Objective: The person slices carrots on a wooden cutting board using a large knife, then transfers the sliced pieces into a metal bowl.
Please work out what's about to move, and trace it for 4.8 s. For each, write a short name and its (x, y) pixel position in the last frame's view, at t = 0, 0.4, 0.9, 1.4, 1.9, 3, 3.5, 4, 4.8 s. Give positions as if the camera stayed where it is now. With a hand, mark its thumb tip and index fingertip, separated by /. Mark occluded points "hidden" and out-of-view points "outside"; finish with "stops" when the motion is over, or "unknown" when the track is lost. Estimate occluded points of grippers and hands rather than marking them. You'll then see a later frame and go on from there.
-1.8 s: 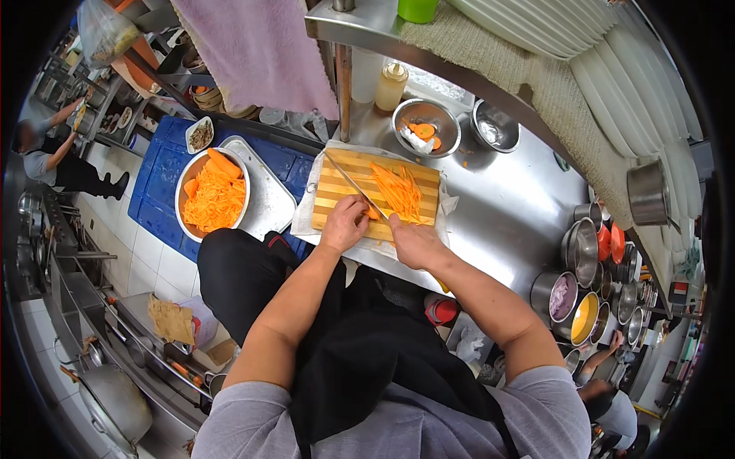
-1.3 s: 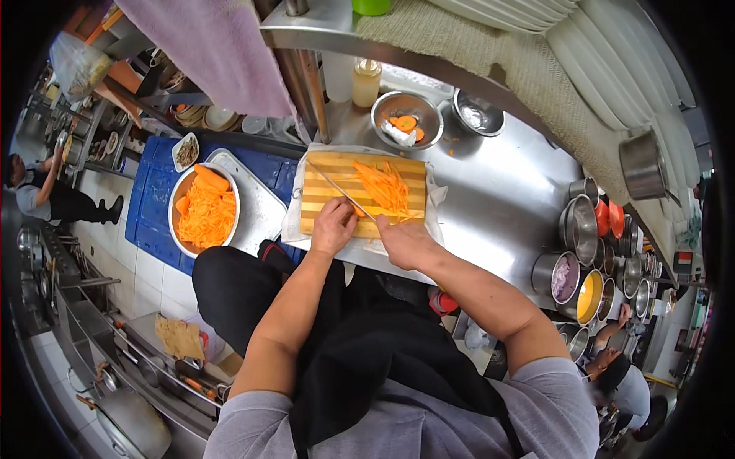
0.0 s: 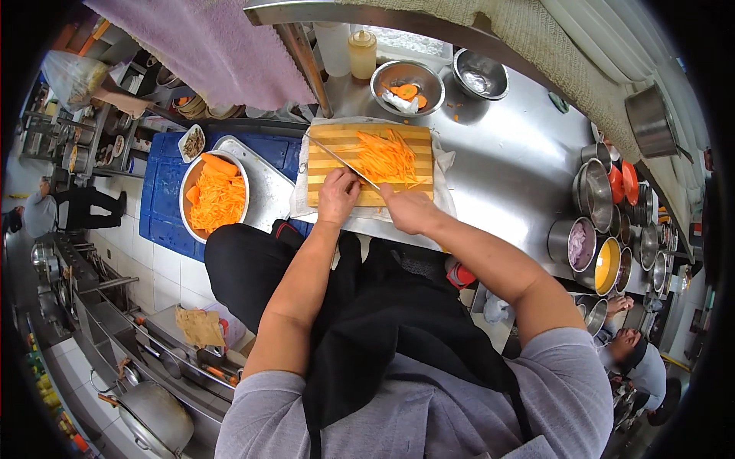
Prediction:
large knife with yellow handle: (362, 177) (360, 176) (357, 179) (370, 174) (406, 199) (466, 241) (458, 214) (413, 202) (417, 209)
bunch of julienned carrot strips: (387, 156) (387, 156) (387, 156) (387, 156) (386, 154) (370, 154) (355, 153) (356, 170) (353, 161)
left hand: (356, 183)/(354, 179) (352, 183)/(352, 179) (350, 182)/(350, 181) (344, 182)/(344, 172) (391, 188)/(401, 179) (405, 161)/(405, 148) (377, 175)/(379, 163) (356, 136)/(347, 123) (362, 150)/(326, 147)
right hand: (400, 211)/(393, 196) (396, 211)/(388, 196) (393, 208)/(385, 194) (407, 208)/(401, 191) (433, 232)/(437, 213) (463, 284)/(473, 262) (462, 251)/(465, 229) (434, 250)/(434, 217) (440, 234)/(433, 235)

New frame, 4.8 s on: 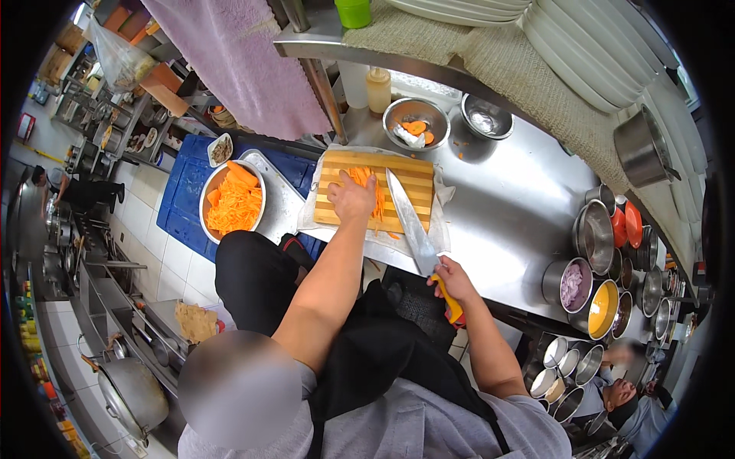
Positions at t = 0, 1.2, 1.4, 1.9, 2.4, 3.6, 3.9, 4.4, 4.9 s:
large knife with yellow handle: (418, 239) (410, 241) (419, 240) (415, 226) (311, 211) (405, 196) (401, 198) (402, 201) (369, 194)
bunch of julienned carrot strips: (364, 187) (372, 179) (383, 174) (360, 168) (225, 199) hidden hidden hidden hidden
thick peeled carrot chunk: (214, 196) (214, 196) (214, 196) (214, 196) (214, 196) (220, 193) (222, 195) (201, 196) (164, 213)
left hand: (373, 178)/(342, 171) (382, 185)/(378, 167) (393, 185)/(389, 165) (367, 175)/(360, 158) (234, 192)/(221, 184) (228, 193)/(217, 196) (227, 196)/(216, 196) (204, 191)/(192, 197) (150, 214)/(157, 202)
right hand: (437, 265)/(430, 266) (423, 254)/(422, 256) (435, 257)/(435, 261) (429, 239)/(432, 244) (333, 219)/(339, 221) (411, 213)/(417, 207) (412, 215)/(421, 216) (417, 216)/(423, 217) (396, 212)/(401, 208)

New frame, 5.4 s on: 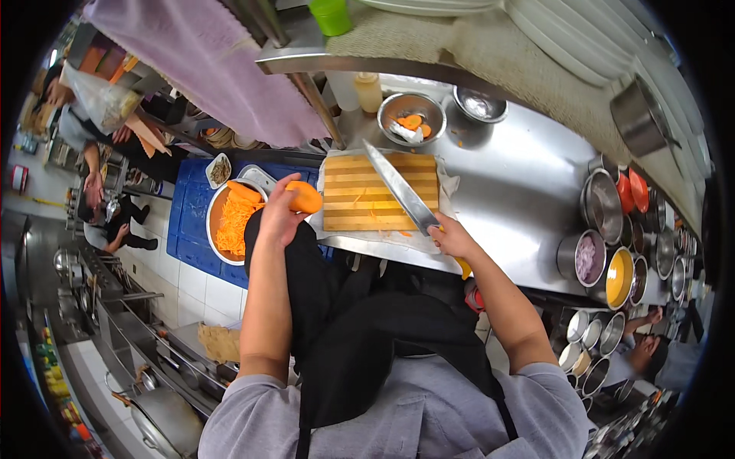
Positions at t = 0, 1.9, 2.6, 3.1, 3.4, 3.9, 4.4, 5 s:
large knife with yellow handle: (416, 209) (436, 261) (421, 266) (354, 231) (279, 216) (414, 219) (451, 246) (407, 260)
thick peeled carrot chunk: (303, 197) (381, 170) (381, 170) (381, 170) (381, 170) (381, 170) (390, 168) (345, 191)
pinch of thin carrot scraps: (365, 201) (356, 209) (365, 208) (275, 189) (191, 215) hidden hidden hidden
left hand: (293, 188)/(299, 176) (362, 212)/(355, 196) (368, 212)/(369, 201) (286, 188)/(287, 182) (195, 212)/(193, 211) (279, 159)/(275, 149) (388, 181)/(392, 152) (350, 196)/(347, 173)
right hand: (428, 228)/(430, 226) (450, 286)/(449, 284) (433, 286)/(431, 285) (371, 246)/(373, 246) (297, 228)/(304, 223) (424, 247)/(418, 244) (450, 275)/(446, 270) (426, 287)/(424, 281)

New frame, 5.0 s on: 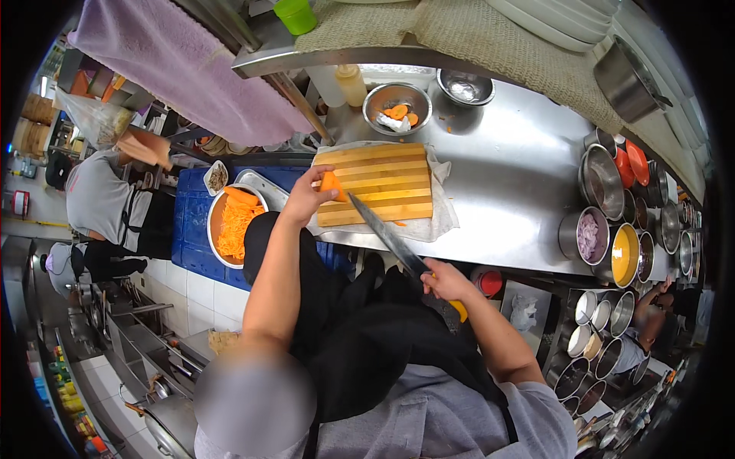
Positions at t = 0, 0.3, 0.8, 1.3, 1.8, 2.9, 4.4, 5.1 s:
large knife with yellow handle: (402, 250) (420, 222) (397, 207) (372, 201) stops
thick peeled carrot chunk: (332, 186) (347, 194) stops
left hand: (338, 191)/(333, 169) (355, 203)/(346, 181) (354, 196)/(343, 184) (354, 197)/(345, 187) (355, 199)/(346, 190) (356, 197)/(346, 188) (348, 195)/(344, 186) (349, 195)/(343, 185)
right hand: (423, 276)/(421, 270) (439, 246)/(440, 236) (428, 234)/(424, 225) (410, 230)/(405, 220) (411, 232)/(409, 224) (410, 227)/(406, 217) (410, 227)/(404, 216) (403, 220)/(399, 211)

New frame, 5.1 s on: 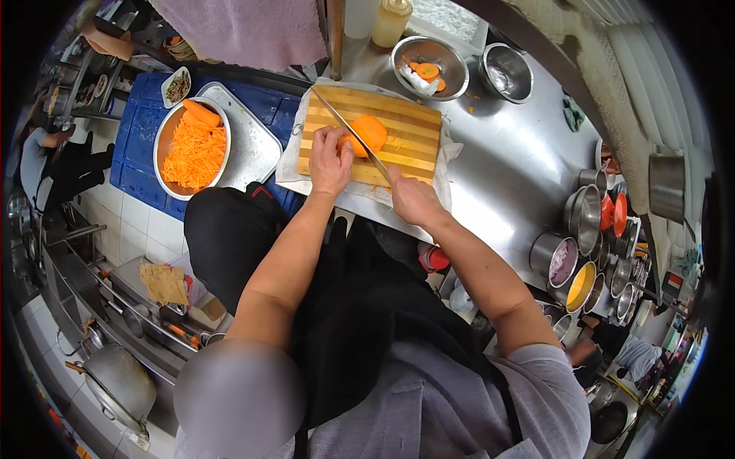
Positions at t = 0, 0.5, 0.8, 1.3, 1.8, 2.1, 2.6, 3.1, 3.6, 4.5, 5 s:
right hand: (401, 189)/(398, 178) (417, 197)/(412, 179) (411, 199)/(407, 184) (398, 182)/(393, 168) (416, 198)/(412, 183) (412, 199)/(408, 187) (407, 188)/(405, 175) (416, 198)/(413, 186) (405, 199)/(401, 185) (407, 199)/(403, 186) (409, 190)/(403, 176)

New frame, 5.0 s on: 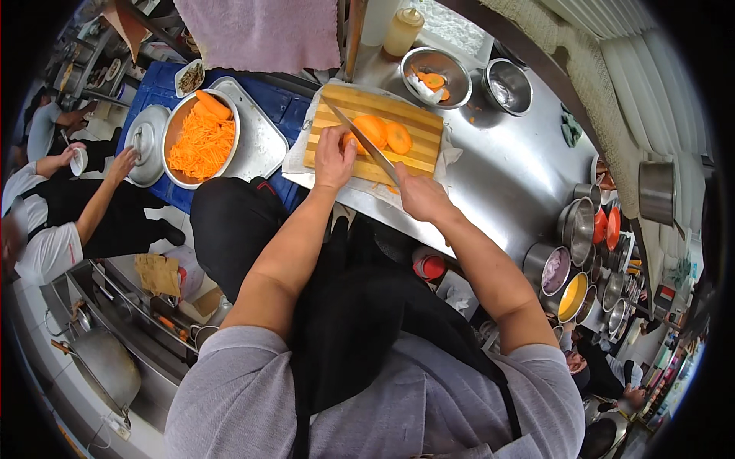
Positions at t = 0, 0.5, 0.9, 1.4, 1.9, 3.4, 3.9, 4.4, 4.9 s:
large knife with yellow handle: (377, 155) (379, 155) (377, 158) (375, 160) (378, 157) (439, 181) stops
thick peeled carrot chunk: (353, 141) (354, 144) (354, 143) (351, 144) (354, 141) (337, 134) (335, 97) stops
left hand: (353, 141)/(348, 130) (354, 140)/(349, 131) (354, 141)/(350, 130) (353, 140)/(348, 132) (354, 140)/(348, 132) (345, 141)/(329, 122) (368, 117)/(362, 84) (374, 144)/(372, 103) (359, 141)/(370, 114)
right hand: (410, 191)/(405, 178) (413, 198)/(410, 185) (411, 202)/(408, 191) (408, 198)/(404, 184) (413, 201)/(410, 188) (433, 214)/(438, 199) (435, 214)/(441, 205) stops

